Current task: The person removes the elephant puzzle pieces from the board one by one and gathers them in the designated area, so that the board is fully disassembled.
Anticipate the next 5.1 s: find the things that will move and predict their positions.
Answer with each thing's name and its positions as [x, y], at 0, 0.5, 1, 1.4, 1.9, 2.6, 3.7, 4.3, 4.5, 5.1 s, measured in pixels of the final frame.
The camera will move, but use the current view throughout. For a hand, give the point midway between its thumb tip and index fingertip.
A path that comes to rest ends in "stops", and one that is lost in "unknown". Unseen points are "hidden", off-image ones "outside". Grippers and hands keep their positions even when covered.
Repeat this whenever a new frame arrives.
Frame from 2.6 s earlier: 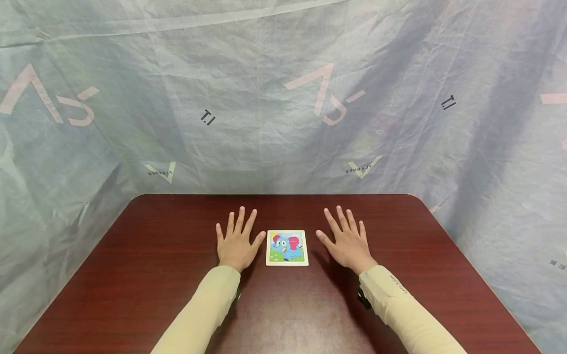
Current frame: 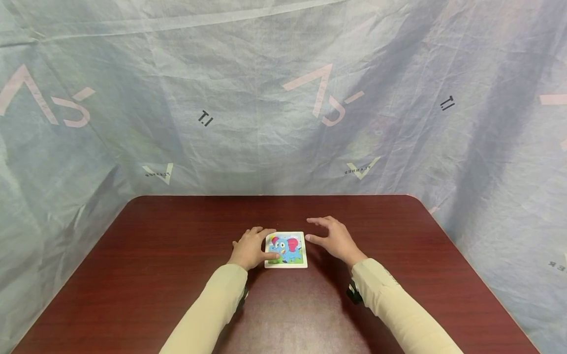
right hand: [310, 229] [306, 233] [303, 236] [302, 238] [300, 241] [293, 241] stops

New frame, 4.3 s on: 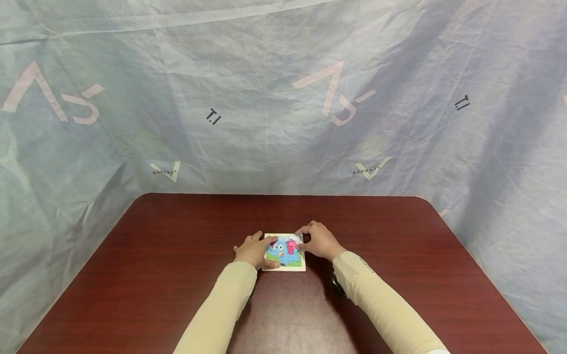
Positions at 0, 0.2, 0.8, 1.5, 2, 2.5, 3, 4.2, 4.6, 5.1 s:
white and pink corner puzzle piece: [294, 241] [294, 241] [295, 240] [296, 241] [301, 237] [309, 237] [316, 239] stops
right hand: [299, 243] [299, 243] [300, 243] [302, 244] [306, 239] [314, 238] [321, 239] stops

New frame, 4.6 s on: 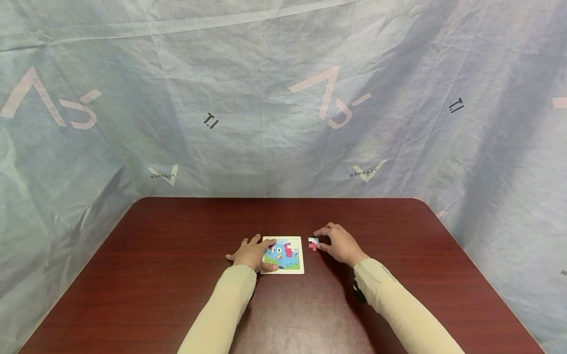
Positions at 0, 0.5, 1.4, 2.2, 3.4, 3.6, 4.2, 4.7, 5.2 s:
right hand: [319, 241] [317, 241] [307, 244] [299, 251] stops

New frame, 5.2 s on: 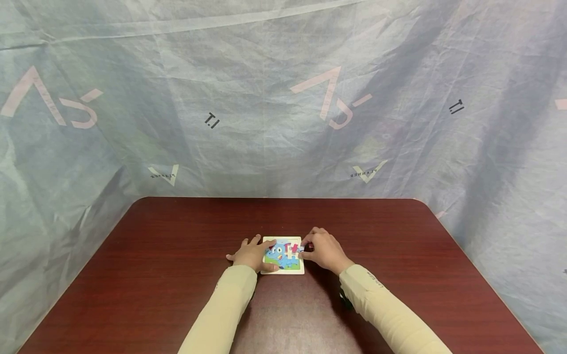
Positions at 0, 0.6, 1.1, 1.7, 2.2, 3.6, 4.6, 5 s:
pink and blue edge puzzle piece: [298, 249] [300, 248] [306, 246] [317, 243] [326, 243] [333, 244] stops
right hand: [303, 254] [306, 250] [313, 248] [324, 245] [333, 244] [340, 245] [335, 244] [329, 248]

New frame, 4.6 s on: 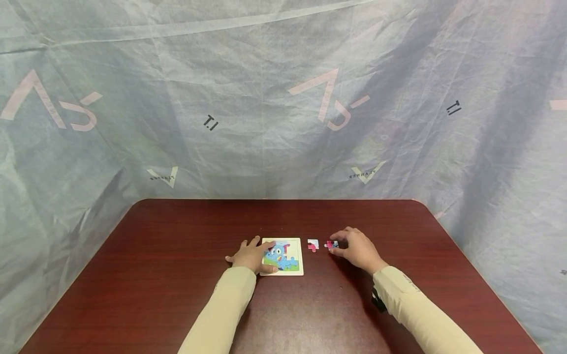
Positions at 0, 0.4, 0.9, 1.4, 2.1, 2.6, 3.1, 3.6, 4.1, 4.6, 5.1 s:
right hand: [334, 245] [328, 249] [319, 253] [308, 257] [299, 262] [297, 264] [296, 263] [298, 262] [298, 264] [298, 264] [301, 258]

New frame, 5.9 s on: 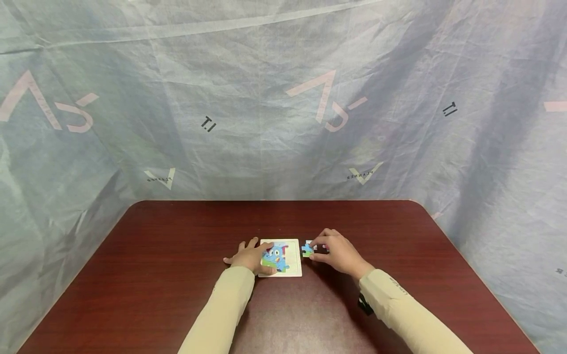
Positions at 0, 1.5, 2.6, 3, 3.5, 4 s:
blue and green corner puzzle piece: [307, 251] [342, 242] [352, 245] stops
right hand: [313, 253] [348, 244] [357, 247] [357, 248] [353, 246] [343, 249]

